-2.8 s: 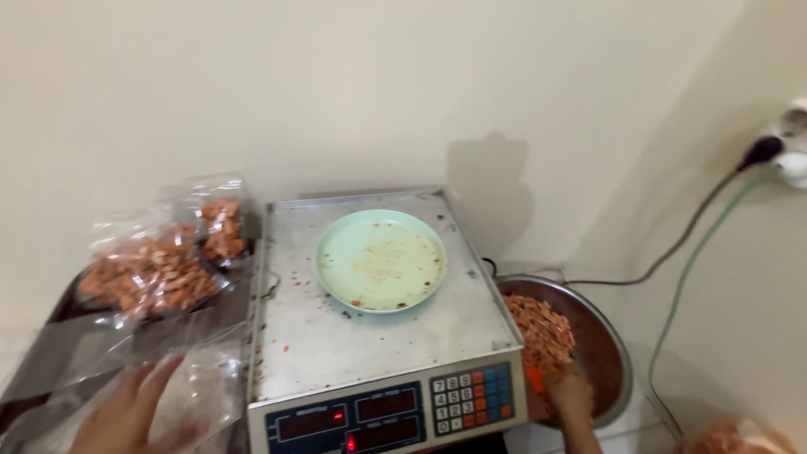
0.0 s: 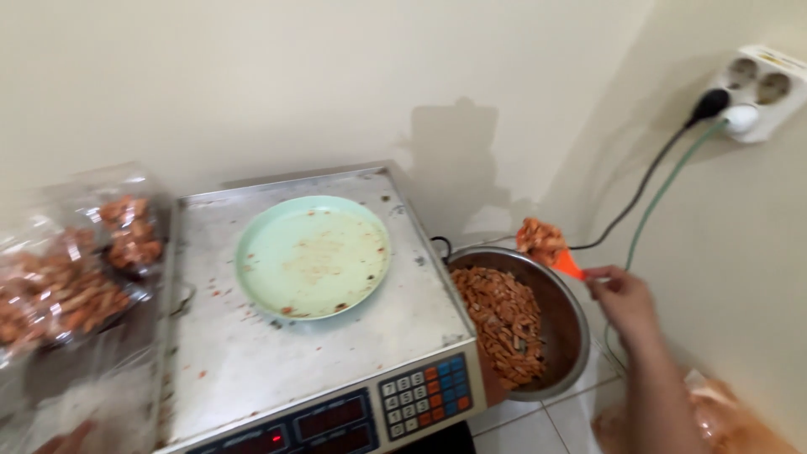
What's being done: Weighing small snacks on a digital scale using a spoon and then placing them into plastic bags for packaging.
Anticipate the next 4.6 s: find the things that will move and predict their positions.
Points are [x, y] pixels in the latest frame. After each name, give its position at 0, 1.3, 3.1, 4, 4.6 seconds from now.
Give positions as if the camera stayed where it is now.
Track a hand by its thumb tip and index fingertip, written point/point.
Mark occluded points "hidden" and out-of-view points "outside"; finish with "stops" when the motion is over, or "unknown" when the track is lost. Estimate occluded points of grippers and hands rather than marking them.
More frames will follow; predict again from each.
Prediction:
orange plastic spoon: [555, 253] [344, 200] [533, 274] [350, 191] [387, 192]
left hand: [107, 446]/[67, 417] outside/[60, 442] unknown
right hand: [595, 287]/[587, 275] [410, 242]/[401, 223] [559, 298]/[557, 295] [419, 233]/[409, 233] [449, 242]/[445, 237]

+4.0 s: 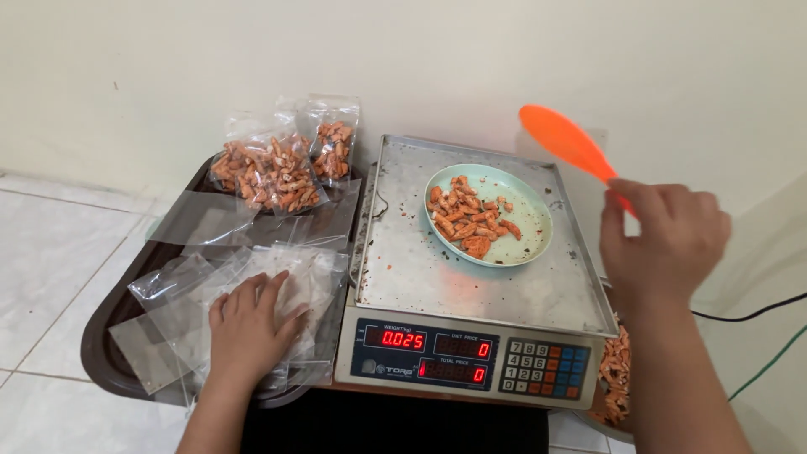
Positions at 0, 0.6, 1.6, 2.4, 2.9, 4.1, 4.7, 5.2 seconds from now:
orange plastic spoon: [575, 148] [608, 154] [580, 369] [637, 242] [565, 201] [576, 178] [566, 186] [552, 193]
left hand: [304, 314]/[281, 275] [305, 314]/[282, 276] [297, 293]/[292, 262] [301, 325]/[279, 283] [302, 325]/[279, 284] [302, 322]/[280, 283] [297, 303]/[280, 274] [330, 290]/[299, 273]
right hand: [620, 194]/[616, 189] [646, 207]/[652, 197] [597, 385]/[593, 380] [681, 286]/[675, 275] [603, 238]/[600, 227] [616, 225]/[613, 214] [604, 228]/[603, 218] [595, 234]/[595, 226]

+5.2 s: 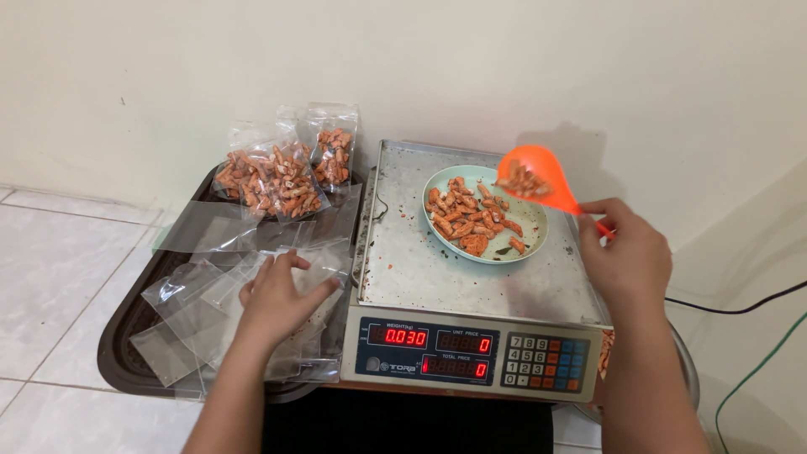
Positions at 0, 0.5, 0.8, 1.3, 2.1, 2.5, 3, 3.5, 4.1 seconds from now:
orange plastic spoon: [545, 183] [540, 189] [544, 187] [546, 185] [681, 312] [686, 304] [554, 203] [523, 213] [529, 214]
clear plastic zip bag: [310, 290] [310, 290] [310, 290] [310, 290] [314, 292] [309, 277] [321, 239] [321, 239] [354, 274]
left hand: [334, 285]/[303, 270] [344, 300]/[305, 254] [345, 303]/[308, 258] [346, 304]/[308, 259] [343, 309]/[295, 256] [337, 289]/[283, 248] [356, 258]/[313, 204] [365, 268]/[327, 207] [370, 306]/[407, 244]
right hand: [587, 221]/[587, 214] [580, 230]/[579, 221] [580, 229]/[578, 220] [585, 229]/[583, 219] [701, 353]/[710, 356] [692, 350]/[702, 340] [596, 233]/[592, 223] [566, 239]/[559, 228] [564, 250]/[558, 228]

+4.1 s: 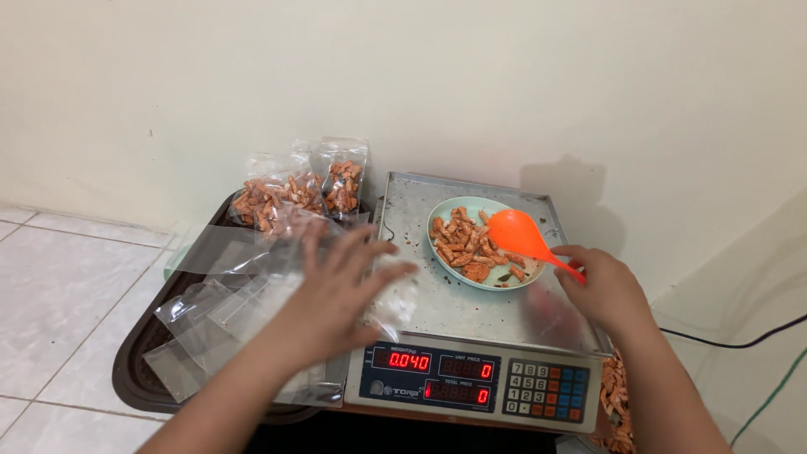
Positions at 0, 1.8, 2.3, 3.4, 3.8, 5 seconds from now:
clear plastic zip bag: [366, 290] [442, 353] [443, 362] [442, 332] [358, 282] [368, 265]
left hand: [376, 324]/[413, 265] [461, 374]/[432, 270] [442, 356]/[433, 327] [465, 375]/[419, 268] [381, 292]/[361, 219] [398, 270]/[377, 231]
right hand: [561, 275]/[556, 253] [442, 365]/[468, 326] [462, 337]/[431, 329] [444, 354]/[460, 316] [542, 276]/[552, 258] [593, 249]/[593, 246]

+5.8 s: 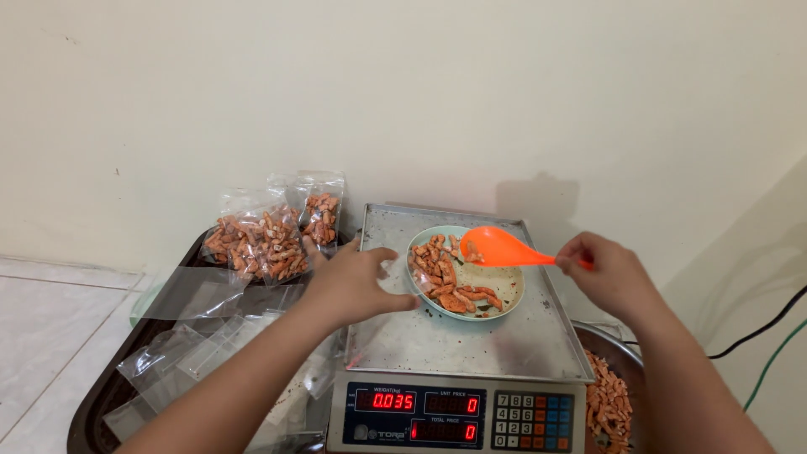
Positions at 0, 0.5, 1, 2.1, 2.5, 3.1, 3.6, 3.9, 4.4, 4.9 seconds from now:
orange plastic spoon: [507, 251] [477, 242] [508, 228] [497, 240] [461, 241] [498, 221] [513, 245] [498, 270] [496, 268] [475, 273]
clear plastic zip bag: [378, 300] [385, 309] [372, 286] [392, 295] [386, 287] [384, 268] [384, 263] [370, 285] [378, 296] [384, 296]
left hand: [422, 301]/[392, 258] [447, 286]/[409, 240] [418, 281]/[389, 231] [431, 294]/[402, 239] [434, 283]/[400, 227] [428, 273]/[399, 220] [418, 273]/[391, 211] [403, 298]/[380, 241] [413, 319]/[389, 261] [422, 316]/[392, 265]
right hand: [562, 269]/[564, 263] [538, 280]/[537, 272] [546, 247]/[548, 240] [546, 254]/[543, 244] [514, 263]/[513, 252] [549, 246]/[547, 237] [564, 259]/[561, 256] [549, 276]/[544, 274] [542, 279]/[536, 273] [522, 282]/[515, 277]

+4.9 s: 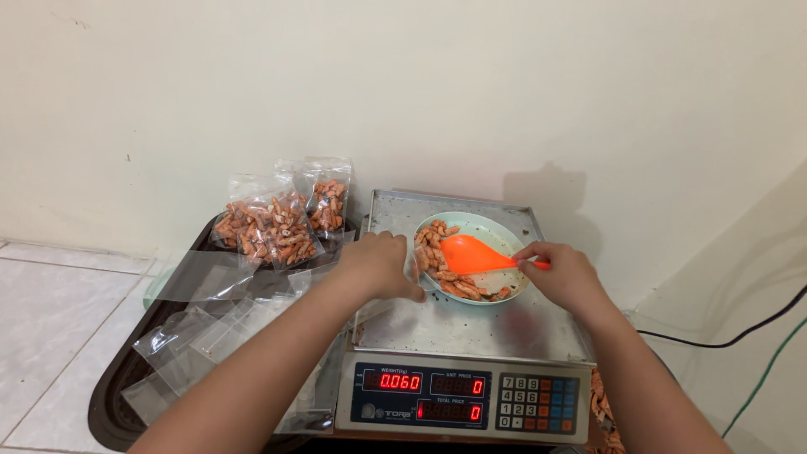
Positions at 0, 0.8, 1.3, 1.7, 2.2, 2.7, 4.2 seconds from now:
orange plastic spoon: [479, 257] [467, 255] [452, 236] [461, 192] [481, 224] [505, 251] [455, 251]
clear plastic zip bag: [388, 280] [389, 279] [383, 272] [375, 252] [364, 246] [368, 257] [397, 284]
left hand: [426, 299]/[396, 250] [426, 297]/[397, 246] [420, 282]/[389, 223] [414, 254]/[384, 197] [395, 247]/[364, 191] [395, 269]/[370, 213] [436, 292]/[408, 228]
right hand: [525, 267]/[519, 262] [514, 261]/[509, 255] [497, 252]/[500, 244] [514, 220]/[513, 212] [531, 243]/[529, 237] [552, 274]/[549, 262] [510, 270]/[510, 260]

